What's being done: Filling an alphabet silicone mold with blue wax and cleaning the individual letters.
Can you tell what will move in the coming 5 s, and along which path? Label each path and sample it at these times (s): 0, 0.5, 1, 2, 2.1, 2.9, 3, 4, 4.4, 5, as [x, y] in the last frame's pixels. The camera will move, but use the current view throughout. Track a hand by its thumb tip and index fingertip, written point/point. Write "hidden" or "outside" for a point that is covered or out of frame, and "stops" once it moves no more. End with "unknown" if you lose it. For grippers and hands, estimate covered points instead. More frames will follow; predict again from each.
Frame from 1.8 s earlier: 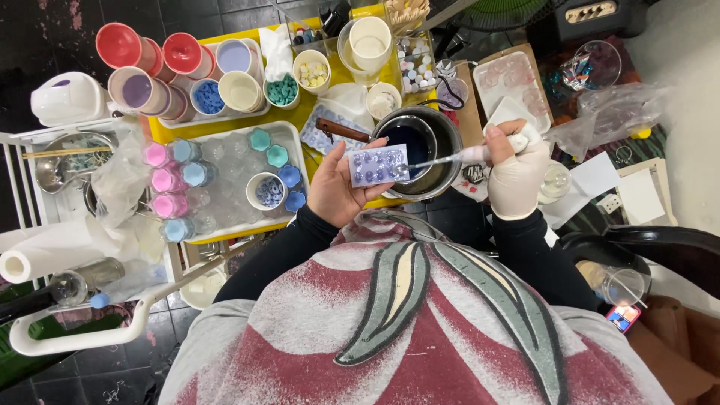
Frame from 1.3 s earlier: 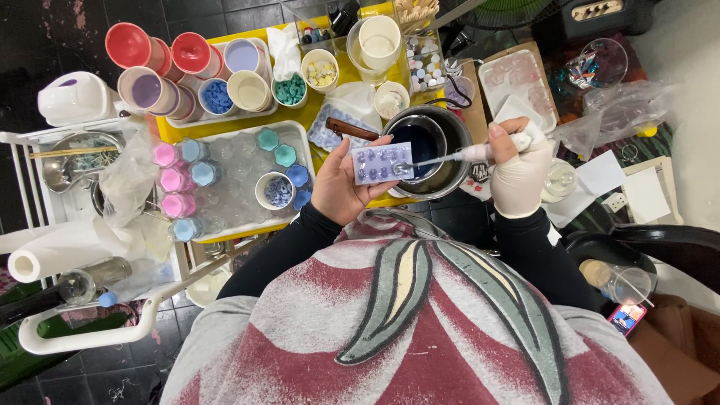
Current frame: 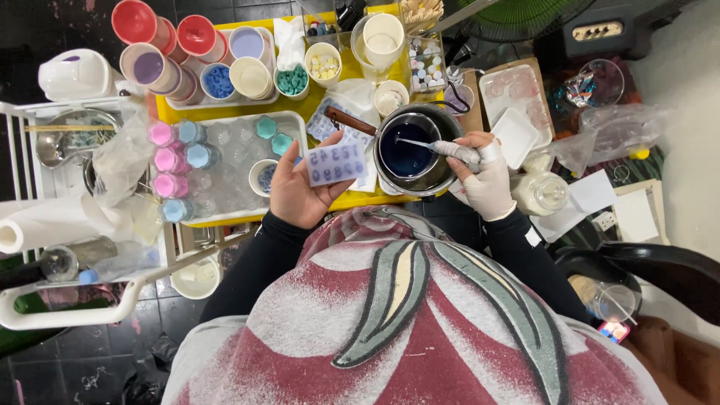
small silicone number mold: [336, 163] [304, 173] [290, 174] [272, 186] [270, 186] [275, 186] [279, 187] [344, 184] [358, 185] [361, 181]
left hand: [291, 141]/[339, 133] [264, 164]/[302, 147] [252, 160]/[293, 149] [241, 168]/[283, 160] [242, 166]/[284, 159] [248, 166]/[292, 159] [252, 166]/[295, 160] [319, 157]/[351, 159] [327, 160]/[355, 161] [321, 171]/[348, 171]
right hand: [451, 161]/[460, 143] [445, 156]/[463, 125] [479, 173]/[492, 168] [359, 184]/[356, 176] [356, 186]/[356, 176] [342, 187]/[348, 177] [342, 186]/[350, 178] [382, 183]/[361, 179] [389, 187]/[374, 184] [392, 182]/[378, 178]

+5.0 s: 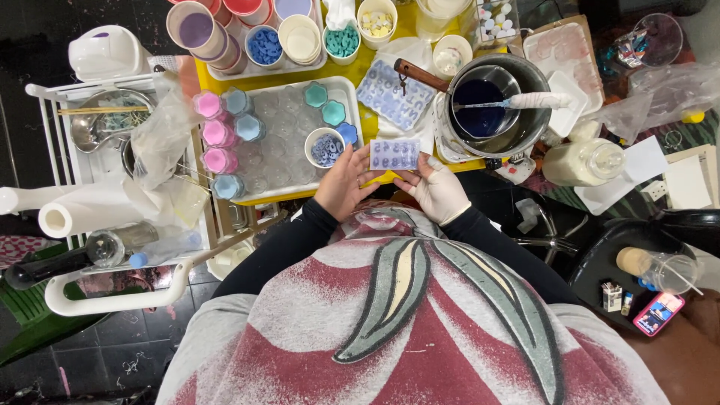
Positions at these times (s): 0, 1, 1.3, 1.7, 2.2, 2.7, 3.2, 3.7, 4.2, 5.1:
small silicone number mold: [394, 154] [400, 144] [390, 149] [354, 161] [354, 161] [354, 161] [354, 161] [354, 161] [354, 161] hidden
large silicone alphabet mold: [396, 94] [396, 94] [396, 94] [396, 94] [352, 109] [343, 109] [335, 104] [303, 122] [224, 157] [369, 172]
left hand: [348, 145]/[376, 145] [376, 127]/[391, 130] [369, 131]/[390, 128] [354, 106]/[357, 113] [333, 101]/[336, 112] [323, 107]/[334, 107] [342, 105]/[344, 104] [312, 126]/[315, 124] [286, 144]/[292, 137] [334, 128]/[376, 128]
right hand: [423, 155]/[408, 151] [404, 160]/[421, 140] [404, 172]/[416, 149] [411, 212]/[396, 187] [428, 197]/[412, 174] [427, 190]/[410, 171] [441, 192]/[422, 175] [451, 177]/[432, 164] [429, 157]/[414, 155] [466, 134]/[434, 122]

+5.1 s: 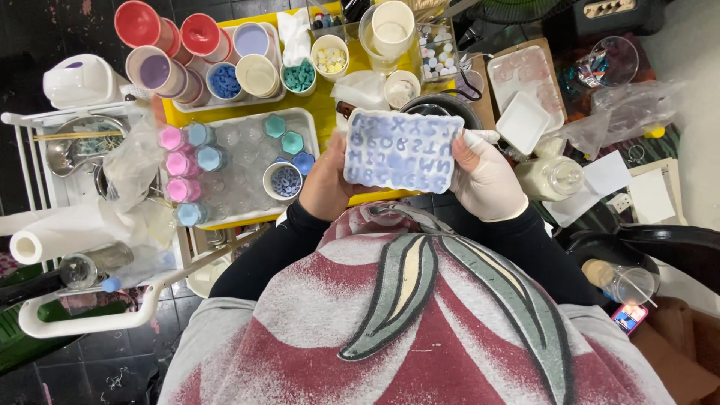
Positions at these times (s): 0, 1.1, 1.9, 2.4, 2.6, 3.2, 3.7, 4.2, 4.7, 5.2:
large silicone alphabet mold: [401, 151] [407, 166] [397, 168] [400, 171] [399, 168] [392, 146] [392, 154] [401, 164] stops
left hand: [334, 135]/[374, 135] [352, 147]/[385, 147] [349, 146]/[370, 151] [352, 147]/[374, 152] [351, 145]/[372, 146] [344, 135]/[371, 120] [351, 137]/[376, 124] [363, 146]/[379, 138] stops
right hand: [462, 138]/[430, 128] [464, 147]/[427, 137] [452, 128]/[419, 134] [454, 130]/[425, 131] [453, 138]/[429, 144] [444, 151]/[415, 149] [432, 160]/[406, 163] [438, 144]/[412, 133] [433, 139]/[407, 137] [432, 138]/[405, 138]

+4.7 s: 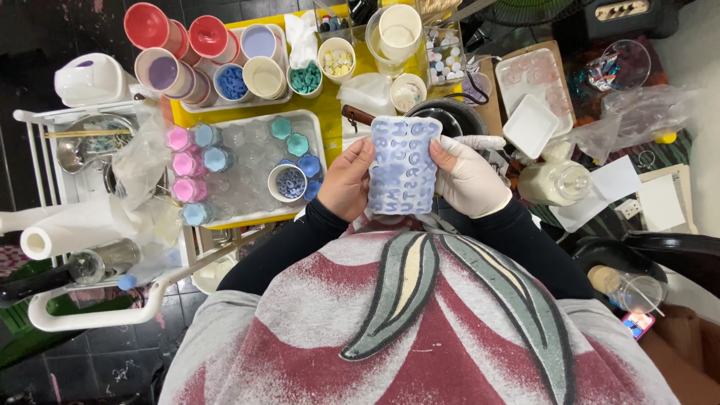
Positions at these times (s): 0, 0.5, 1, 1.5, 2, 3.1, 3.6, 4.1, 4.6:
large silicone alphabet mold: [403, 165] [402, 165] [404, 171] [410, 172] [417, 160] [416, 150] [418, 145] [421, 138] [419, 128]
left hand: [368, 145]/[385, 140] [367, 147]/[385, 143] [374, 138]/[384, 142] [375, 139]/[385, 142] [380, 142]/[393, 141] [383, 151]/[394, 147] [385, 145]/[395, 140] [393, 150]/[402, 144] [387, 140]/[398, 132]
right hand: [437, 140]/[411, 137] [436, 138]/[409, 138] [435, 146]/[412, 143] [439, 145]/[417, 145] [449, 130]/[424, 132] [433, 142]/[421, 120] [438, 135]/[428, 118] [440, 130]/[431, 111] [443, 135]/[435, 110]

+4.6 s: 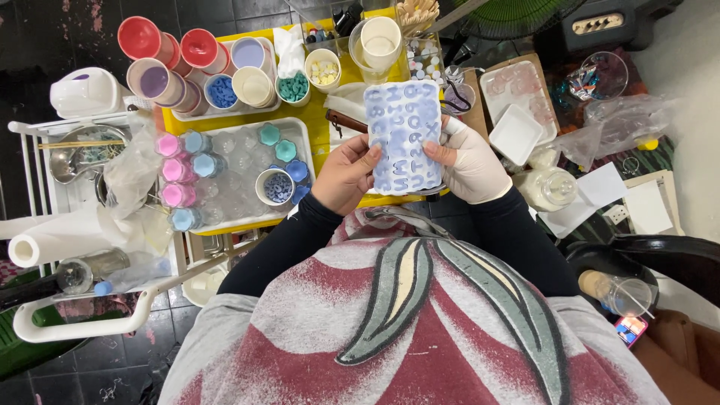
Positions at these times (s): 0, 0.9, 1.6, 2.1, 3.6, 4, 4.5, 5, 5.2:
large silicone alphabet mold: [404, 137] [409, 141] [387, 142] [362, 129] [355, 139] [358, 136] [351, 130] [346, 135] [346, 138]
left hand: [374, 149]/[384, 142] [388, 178]/[393, 150] [371, 151]/[387, 145] [344, 139]/[367, 121] [358, 164]/[368, 137] [360, 163]/[364, 129] [362, 163]/[362, 134] [369, 172]/[367, 146] [368, 173]/[364, 144]
right hand: [426, 143]/[419, 120] [435, 143]/[422, 120] [415, 144]/[401, 126] [410, 170]/[417, 121] [398, 169]/[400, 157] [402, 170]/[406, 153] [402, 166]/[413, 141] [398, 169]/[406, 146] [398, 169]/[401, 149]

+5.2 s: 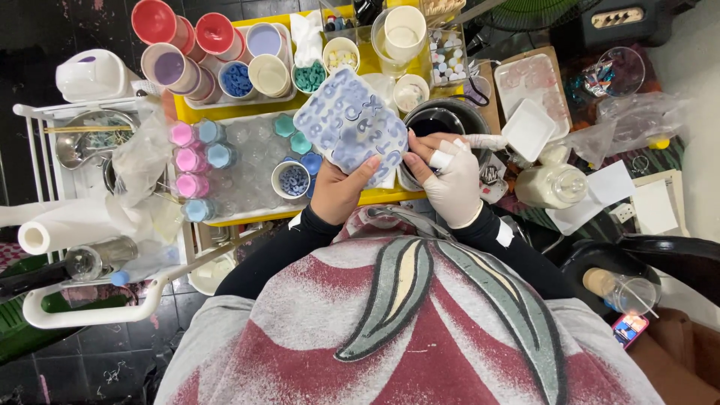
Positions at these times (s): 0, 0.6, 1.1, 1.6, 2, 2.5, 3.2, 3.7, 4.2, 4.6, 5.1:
large silicone alphabet mold: [352, 127] [355, 128] [356, 126] [362, 129] [369, 126] [371, 127] [370, 126] [377, 135] [382, 139] [385, 141] [387, 143]
left hand: [374, 163]/[370, 134] [376, 166]/[374, 139] [376, 164]/[371, 135] [381, 164]/[384, 143] [387, 156]/[387, 134] [386, 151]/[384, 127] [383, 149]/[382, 126] [393, 161]/[383, 129] [392, 170]/[375, 123] [393, 170]/[381, 128] [393, 169]/[382, 129]
right hand: [405, 159]/[407, 139] [407, 160]/[410, 143] [410, 160]/[411, 146] [414, 160]/[417, 144] [425, 152]/[425, 140] [436, 138]/[428, 132] [411, 147]/[420, 130] [429, 144]/[434, 136] [433, 154]/[430, 137] [418, 166]/[411, 157] [412, 168]/[412, 151]

